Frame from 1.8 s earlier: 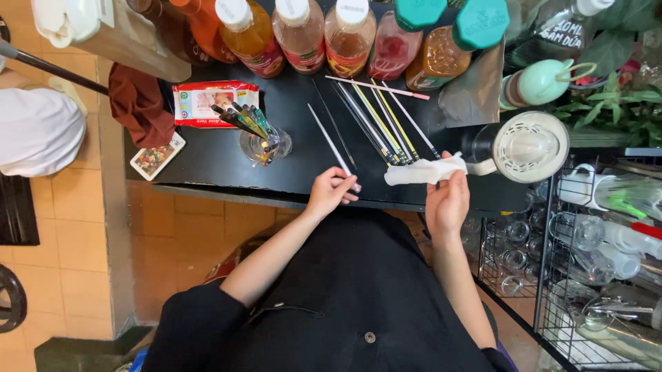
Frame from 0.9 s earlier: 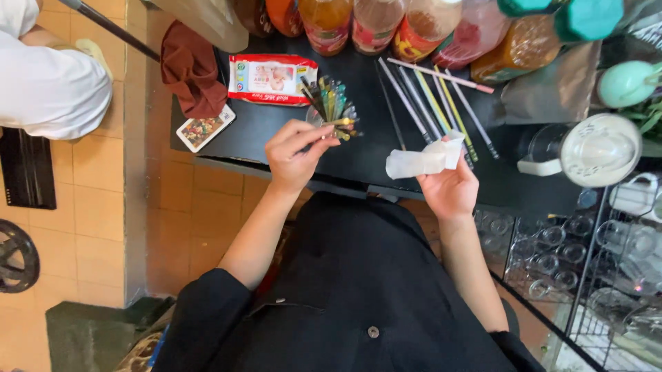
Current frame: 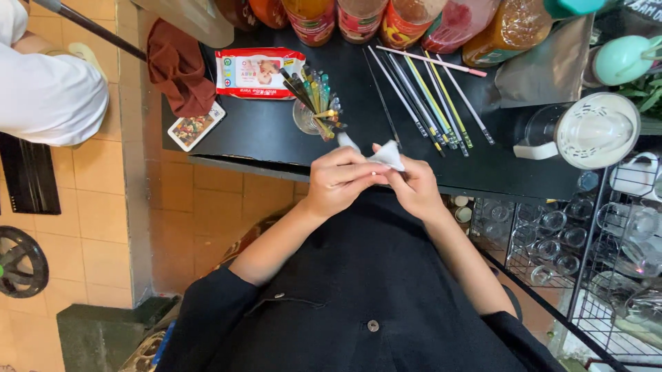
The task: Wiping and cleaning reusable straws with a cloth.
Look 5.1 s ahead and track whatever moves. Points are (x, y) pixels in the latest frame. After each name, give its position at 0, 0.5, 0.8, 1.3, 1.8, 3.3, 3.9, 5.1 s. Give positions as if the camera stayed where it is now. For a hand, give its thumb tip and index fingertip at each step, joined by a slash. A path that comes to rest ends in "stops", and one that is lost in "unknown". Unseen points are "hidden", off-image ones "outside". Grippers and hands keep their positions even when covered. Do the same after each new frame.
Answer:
white wet wipe: (385, 155) (392, 168) (387, 169) (392, 173) (398, 190) (374, 159) (377, 159) (363, 144)
pink straw: (376, 170) (375, 166) (372, 165) (381, 168) (395, 185) (368, 162) stops
left hand: (382, 179)/(383, 165) (376, 169)/(376, 159) (364, 157)/(365, 151) (384, 175)/(388, 165) (393, 191)/(396, 183) (365, 166)/(364, 158) (365, 163)/(368, 153) (368, 160)/(371, 152)
right hand: (387, 168)/(377, 160) (381, 177)/(380, 170) (390, 177)/(388, 174) (384, 180)/(382, 174) (389, 188)/(388, 182) (368, 177)/(363, 168) (376, 166)/(370, 163) (366, 170)/(363, 160)

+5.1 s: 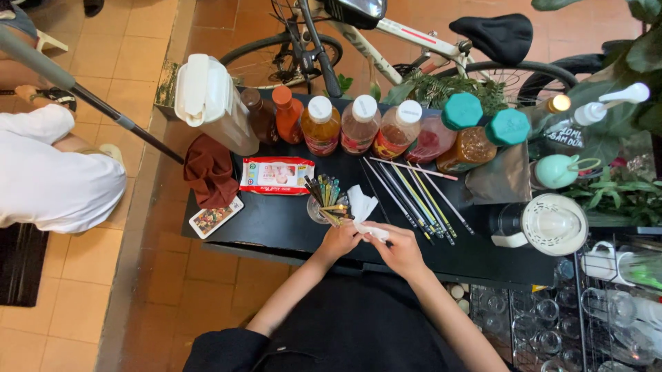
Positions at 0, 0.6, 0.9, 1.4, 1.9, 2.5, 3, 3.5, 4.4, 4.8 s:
white wet wipe: (364, 214) (374, 221) (368, 222) (364, 225) (368, 217) (376, 210) (371, 211) (376, 211) (377, 208) (399, 229)
pink straw: (366, 231) (371, 228) (368, 233) (366, 228) (371, 224) (376, 219) (374, 221) (375, 220) (390, 182) (386, 192)
left hand: (365, 234)/(367, 227) (367, 232)/(368, 226) (364, 233)/(367, 227) (362, 233)/(361, 226) (368, 230)/(371, 219) (370, 228)/(365, 225) (365, 227)/(371, 220) (368, 226)/(366, 222) (374, 229)/(366, 221) (396, 194)/(401, 194)
right hand: (367, 236)/(365, 228) (377, 228)/(376, 222) (371, 239)/(367, 232) (366, 228)/(363, 223) (374, 226)/(372, 220) (378, 220)/(380, 215) (379, 224)/(375, 216) (377, 221)/(378, 213) (387, 212)/(385, 211) (404, 231)/(399, 233)

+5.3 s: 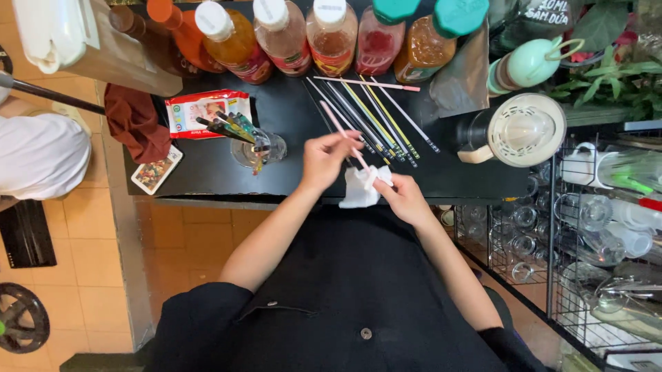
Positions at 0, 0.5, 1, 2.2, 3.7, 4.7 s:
white wet wipe: (364, 186) (428, 162) (384, 172) (368, 173) (312, 167) (312, 167)
pink straw: (346, 138) (354, 142) (371, 124) stops
pink straw: hidden hidden hidden (217, 222) (317, 170) (317, 170)
left hand: (353, 144)/(360, 142) (351, 130)/(345, 126) (365, 215)/(363, 183) (124, 278)/(124, 256) (323, 174)/(324, 168) (322, 177)/(322, 172)
right hand: (375, 183)/(371, 186) (447, 161)/(434, 161) (390, 173)/(392, 167) (372, 173)/(371, 155) (323, 174)/(313, 160) (316, 175)/(314, 166)

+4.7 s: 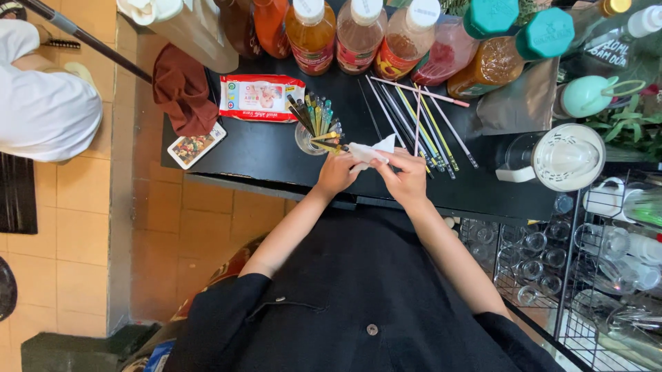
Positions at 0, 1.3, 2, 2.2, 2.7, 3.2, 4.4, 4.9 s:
white wet wipe: (371, 152) (373, 160) (368, 157) (370, 155) (361, 162) (384, 170) (444, 194) (423, 166)
pink straw: (366, 158) (369, 163) (366, 160) (366, 160) (360, 164) (423, 131) (446, 147) (453, 157)
left hand: (362, 168)/(363, 163) (365, 166)/(367, 161) (365, 167)/(362, 163) (367, 166)/(365, 157) (364, 171)/(363, 161) (374, 179)/(369, 163) (460, 155)/(451, 151) (422, 191)/(411, 187)
right hand: (373, 160)/(375, 150) (375, 167)/(378, 155) (368, 165)/(369, 154) (370, 164)/(370, 153) (362, 173)/(358, 160) (394, 163)/(388, 156) (447, 187)/(439, 185) (431, 174)/(428, 170)

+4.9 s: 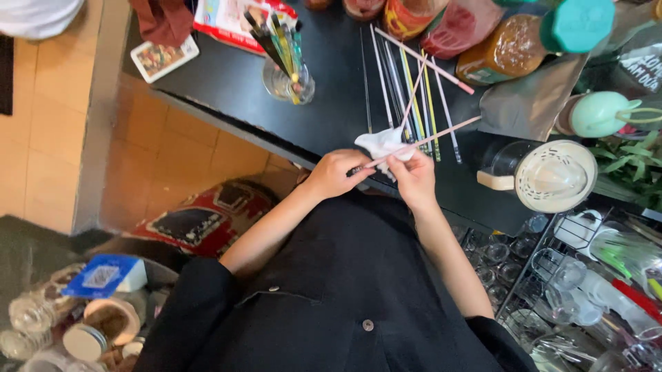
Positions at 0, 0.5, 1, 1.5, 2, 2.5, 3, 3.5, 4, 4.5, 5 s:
white wet wipe: (385, 147) (354, 122) (345, 117) (325, 123) (332, 126) (324, 111) (326, 102) (325, 117) (332, 128) (342, 108) (314, 99)
pink straw: (416, 145) (337, 133) (328, 130) (322, 130) (330, 140) (321, 129) (320, 122) (325, 125) (321, 130) (323, 119) (317, 116)
left hand: (372, 172)/(363, 165) (330, 138)/(332, 131) (327, 138)/(332, 132) (325, 138)/(331, 131) (326, 140)/(327, 134) (323, 138)/(328, 133) (323, 129)/(323, 122) stops
right hand: (390, 157)/(388, 152) (340, 139)/(350, 132) (335, 133)/(341, 124) (324, 133)/(326, 123) (328, 146)/(326, 133) (317, 133)/(317, 120) (320, 124)/(322, 112) (325, 133)/(327, 122) (319, 139)/(325, 125) (351, 124)/(346, 106) (325, 112)/(319, 101)

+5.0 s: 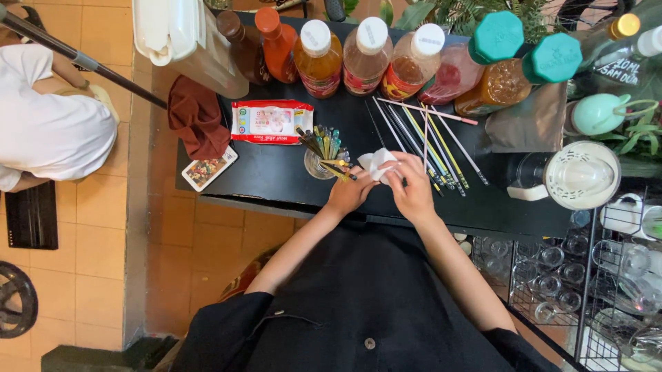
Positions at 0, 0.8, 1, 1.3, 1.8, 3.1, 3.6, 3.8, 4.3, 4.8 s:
white wet wipe: (378, 164) (375, 163) (371, 173) (380, 170) (376, 176) (427, 197) (450, 182) (441, 168) (413, 173) (423, 160)
pink straw: (375, 176) (376, 171) (371, 178) (381, 177) (378, 181) (398, 133) (404, 124) stops
yellow straw: hidden hidden hidden hidden hidden hidden hidden hidden (330, 184) (427, 157)
left hand: (375, 184)/(377, 177) (375, 182)/(374, 178) (369, 184)/(367, 180) (371, 186)/(368, 180) (372, 187)/(370, 176) (423, 168)/(421, 148) (429, 198)/(430, 172) (397, 183)/(375, 185) (326, 193)/(313, 190) (362, 247)/(371, 231)
right hand: (388, 172)/(383, 165) (391, 160)/(388, 154) (380, 180)/(377, 175) (392, 174)/(391, 165) (385, 180)/(387, 175) (439, 187)/(431, 188) (457, 187)/(461, 166) (446, 174)/(445, 161) (424, 177)/(433, 154) (442, 171)/(439, 154)

